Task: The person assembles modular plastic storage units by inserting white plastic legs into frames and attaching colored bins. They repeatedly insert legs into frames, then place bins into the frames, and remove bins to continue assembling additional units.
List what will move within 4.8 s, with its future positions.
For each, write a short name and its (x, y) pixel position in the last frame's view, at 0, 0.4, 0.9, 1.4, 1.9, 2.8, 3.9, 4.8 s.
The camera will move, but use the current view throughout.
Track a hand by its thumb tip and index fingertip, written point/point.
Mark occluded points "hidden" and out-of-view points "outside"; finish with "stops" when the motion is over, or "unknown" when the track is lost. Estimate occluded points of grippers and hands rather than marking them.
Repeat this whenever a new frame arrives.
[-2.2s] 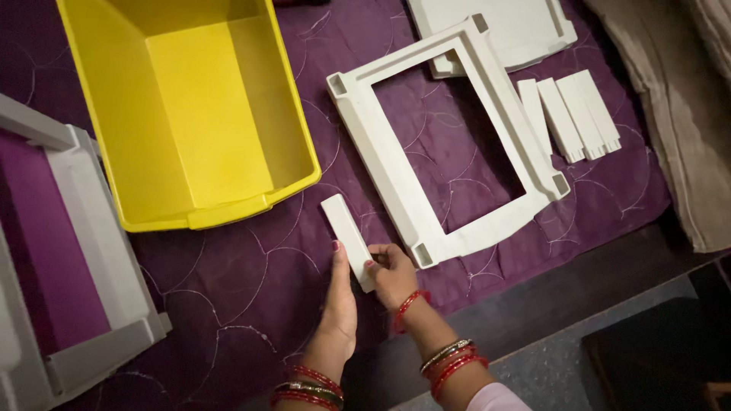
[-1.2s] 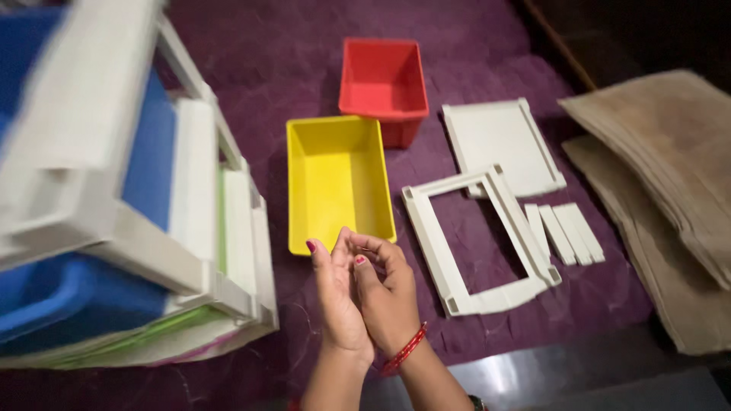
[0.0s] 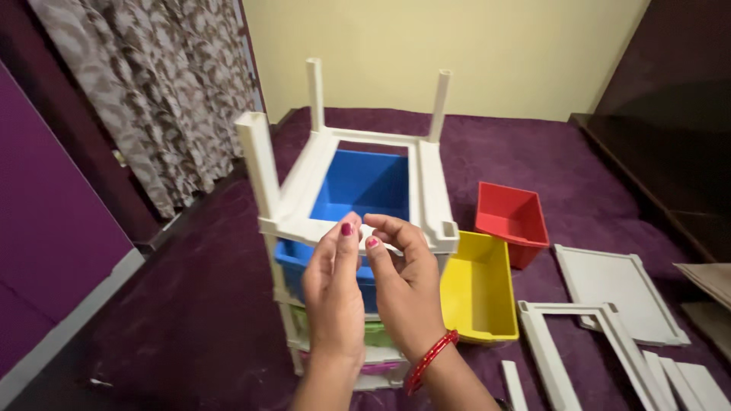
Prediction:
white plastic leg: (260, 167) (260, 167) (248, 169) (259, 174) (268, 167) (244, 113) (363, 217) (557, 317)
left hand: (342, 230)/(353, 217) (259, 213)/(253, 204) (273, 191)/(245, 174) (289, 174)/(281, 180) (286, 157)/(292, 164) (255, 104)/(259, 117) (392, 189)/(406, 212) (553, 338)/(565, 336)
right hand: (372, 244)/(368, 224) (285, 226)/(303, 198) (265, 238)/(268, 201) (275, 243)/(279, 212) (269, 238)/(280, 224) (252, 236)/(261, 214) (384, 260)/(386, 249) (580, 356)/(568, 344)

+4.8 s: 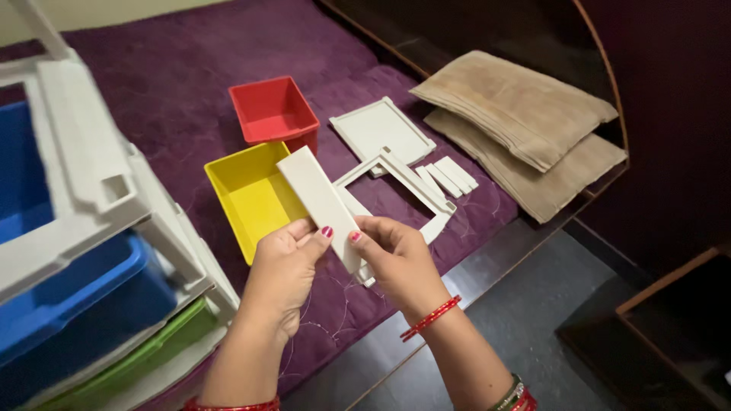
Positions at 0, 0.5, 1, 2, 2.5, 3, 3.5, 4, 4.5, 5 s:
white plastic leg: (323, 212) (345, 188) (355, 223) (353, 270) (372, 275) stops
left hand: (328, 234)/(341, 223) (342, 227)/(353, 223) (350, 256)/(356, 252) (354, 301)/(350, 292) (346, 261)/(337, 254) (323, 181)/(316, 171) (265, 107)/(249, 83) (81, 31)/(38, 8) (87, 23)/(33, 16) (132, 22)/(71, 18)
right hand: (355, 236)/(347, 227) (360, 230)/(355, 222) (363, 253)/(364, 249) (367, 287)/(363, 283) (363, 253)/(356, 242) (343, 186)/(330, 169) (283, 107)/(259, 83) (127, 43)/(121, 9) (119, 55)/(138, 17) (129, 77)/(130, 38)

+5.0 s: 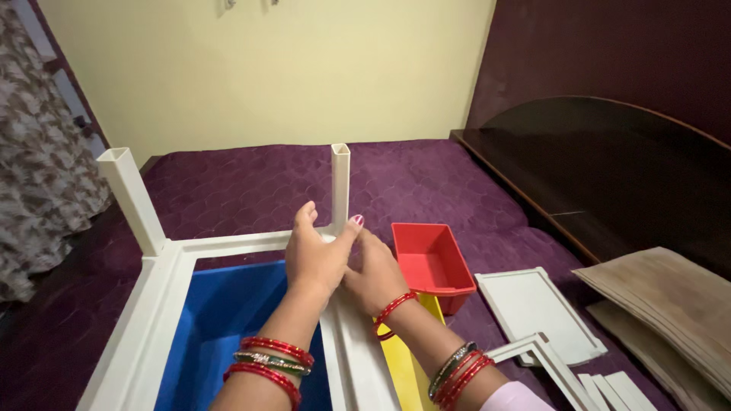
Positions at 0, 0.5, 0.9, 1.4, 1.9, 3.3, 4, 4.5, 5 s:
white plastic leg: (340, 187) (342, 192) (337, 190) (346, 133) (360, 201) outside outside outside outside
left hand: (358, 220)/(309, 204) (363, 207)/(335, 201) (358, 183)/(350, 199) (370, 118)/(371, 141) (389, 175)/(395, 197) outside outside outside outside
right hand: (336, 265)/(347, 227) (318, 261)/(334, 236) (310, 263)/(337, 240) (322, 278)/(347, 237) (399, 230)/(379, 240) outside outside outside outside

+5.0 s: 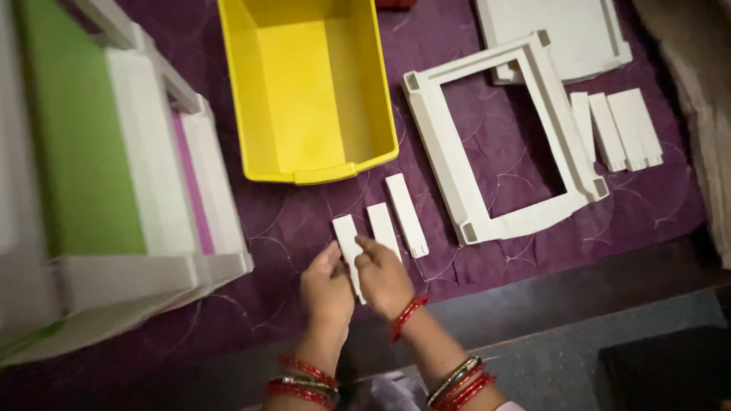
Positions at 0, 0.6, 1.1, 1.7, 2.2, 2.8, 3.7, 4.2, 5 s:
left hand: (347, 264)/(338, 242) (219, 298)/(212, 229) unknown
right hand: (361, 257)/(358, 238) (235, 300)/(229, 239) unknown

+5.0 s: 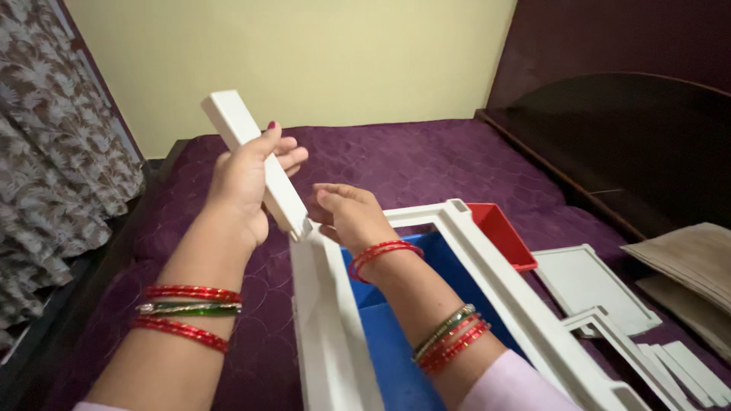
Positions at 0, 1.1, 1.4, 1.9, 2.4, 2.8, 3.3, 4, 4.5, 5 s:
white plastic leg: (258, 166) (422, 401) outside outside outside outside outside outside outside outside
left hand: (274, 122)/(287, 134) (405, 378)/(432, 344) outside outside outside outside outside outside outside outside
right hand: (321, 190)/(310, 186) outside/(413, 388) outside outside outside outside outside outside outside outside

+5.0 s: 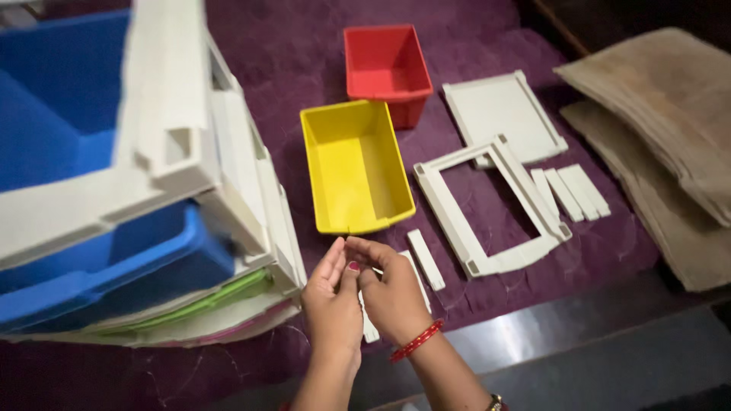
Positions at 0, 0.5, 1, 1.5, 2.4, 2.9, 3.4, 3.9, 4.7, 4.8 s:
white plastic frame: (74, 108) (74, 108) (74, 108) (75, 104) outside outside outside outside outside outside
left hand: (351, 268)/(341, 243) (263, 248)/(249, 210) (186, 206)/(148, 130) (171, 191)/(185, 142) (164, 197)/(166, 158) (171, 220)/(134, 108) (17, 282)/outside outside outside outside
right hand: (361, 270)/(351, 243) (280, 233)/(270, 190) (202, 218)/(227, 138) (199, 195)/(217, 153) (210, 197)/(214, 153) (194, 203)/(181, 80) outside outside outside outside

